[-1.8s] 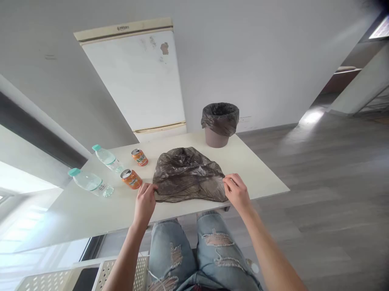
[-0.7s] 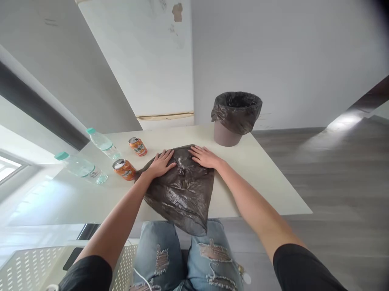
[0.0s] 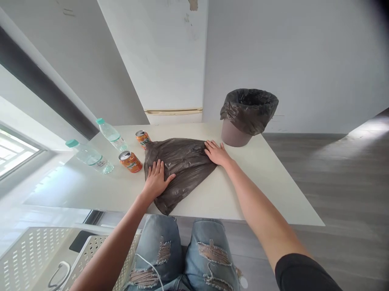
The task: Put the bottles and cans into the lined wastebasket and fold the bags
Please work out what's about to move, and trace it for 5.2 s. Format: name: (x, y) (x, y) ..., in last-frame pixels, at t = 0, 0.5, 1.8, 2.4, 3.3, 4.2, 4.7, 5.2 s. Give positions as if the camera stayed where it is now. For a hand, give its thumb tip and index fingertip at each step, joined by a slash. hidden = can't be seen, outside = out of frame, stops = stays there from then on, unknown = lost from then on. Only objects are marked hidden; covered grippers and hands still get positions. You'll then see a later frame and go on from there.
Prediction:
loose black plastic bag: (177, 168) (176, 167) (198, 176) (214, 189) (208, 189) (202, 177) (198, 174) (197, 175)
left hand: (173, 174)/(163, 162) (183, 188)/(174, 168) (211, 186)/(208, 167) (181, 196)/(184, 182) (160, 206)/(174, 202) (171, 157)/(166, 150) (228, 193)/(225, 169) (173, 168)/(173, 156)
right hand: (205, 148)/(203, 142) (206, 148)/(205, 142) (253, 175)/(253, 178) (273, 191)/(272, 189) (262, 220)/(254, 217) (241, 180)/(237, 171) (226, 183)/(221, 170) (226, 183)/(222, 169)

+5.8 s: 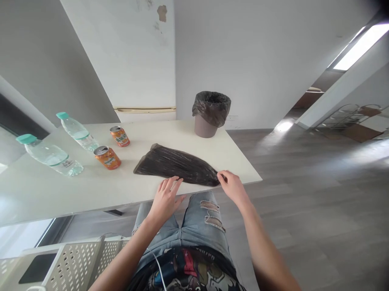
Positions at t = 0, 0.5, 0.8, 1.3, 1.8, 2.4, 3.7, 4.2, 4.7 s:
loose black plastic bag: (176, 166) (174, 176) (169, 186) (159, 170) (161, 167) (158, 166) (167, 159) (164, 161) (161, 163)
left hand: (183, 193)/(184, 180) (176, 200)/(183, 192) (155, 205)/(167, 191) (160, 197)/(152, 184) (158, 187)/(150, 175) (166, 171)/(160, 159) unknown
right hand: (219, 174)/(216, 178) (210, 189)/(193, 182) (186, 211)/(174, 209) (161, 169)/(164, 169) (159, 156)/(163, 155) (163, 165)/(157, 157) (172, 147)/(174, 150) unknown

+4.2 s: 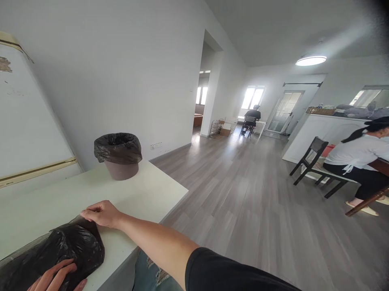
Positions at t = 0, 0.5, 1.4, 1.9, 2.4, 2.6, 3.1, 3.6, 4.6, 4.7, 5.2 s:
loose black plastic bag: (52, 260) (42, 270) (50, 263) (55, 253) (49, 256) (49, 259) (59, 251) (63, 252) stops

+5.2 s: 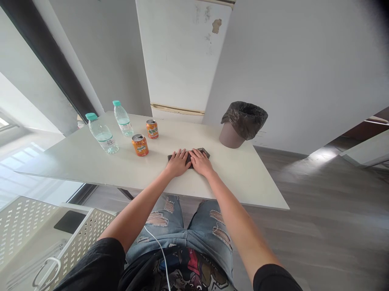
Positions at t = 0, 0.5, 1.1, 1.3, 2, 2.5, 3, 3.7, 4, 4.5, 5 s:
loose black plastic bag: (188, 158) (189, 158) (188, 158) (190, 156) (197, 149) (194, 153) (195, 158) (255, 160) (259, 176) (257, 176) (260, 178)
right hand: (192, 157)/(189, 151) (192, 157)/(189, 150) (193, 160)/(190, 158) (186, 170)/(185, 162) (200, 151)/(201, 141) (196, 156)/(195, 150) (200, 152)/(198, 153) (253, 174)/(247, 164) (259, 180)/(256, 171) (245, 173)/(243, 165) (243, 122)/(244, 111)

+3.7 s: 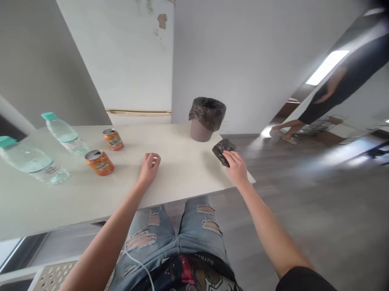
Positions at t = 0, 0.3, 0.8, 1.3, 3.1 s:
loose black plastic bag: (224, 151) (229, 164) stops
mauve wastebasket: (204, 123) (204, 123) (204, 123) (202, 123) (166, 143)
black bin liner bag: (207, 111) (207, 111) (207, 111) (202, 110) (157, 123)
clear bottle with teal cap: (33, 161) (33, 161) (33, 161) (33, 161) outside
left hand: (159, 158)/(159, 159) (161, 159)/(161, 161) (162, 160)/(162, 162) (169, 164)/(157, 172) (166, 170)/(153, 176)
right hand: (225, 163)/(218, 155) (230, 167)/(227, 159) (218, 164)/(215, 156) (207, 117)/(206, 107) outside

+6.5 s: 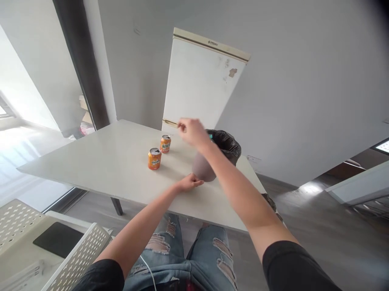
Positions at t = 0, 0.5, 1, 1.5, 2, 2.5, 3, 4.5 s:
black bin liner bag: (224, 145) (224, 145) (224, 145) (224, 145) (224, 145) (224, 145) (231, 142) (237, 126)
orange soda can: (154, 158) (166, 145) (226, 127) hidden hidden hidden hidden hidden
orange soda can: (165, 144) (165, 144) (165, 144) (164, 144) (174, 134) (228, 147) stops
right hand: (183, 130)/(178, 129) (170, 144)/(169, 127) (220, 126)/(220, 120) (161, 140)/(164, 135) (177, 134)/(180, 122) (240, 139)/(241, 136) (246, 149)/(244, 150) (257, 132)/(247, 132)

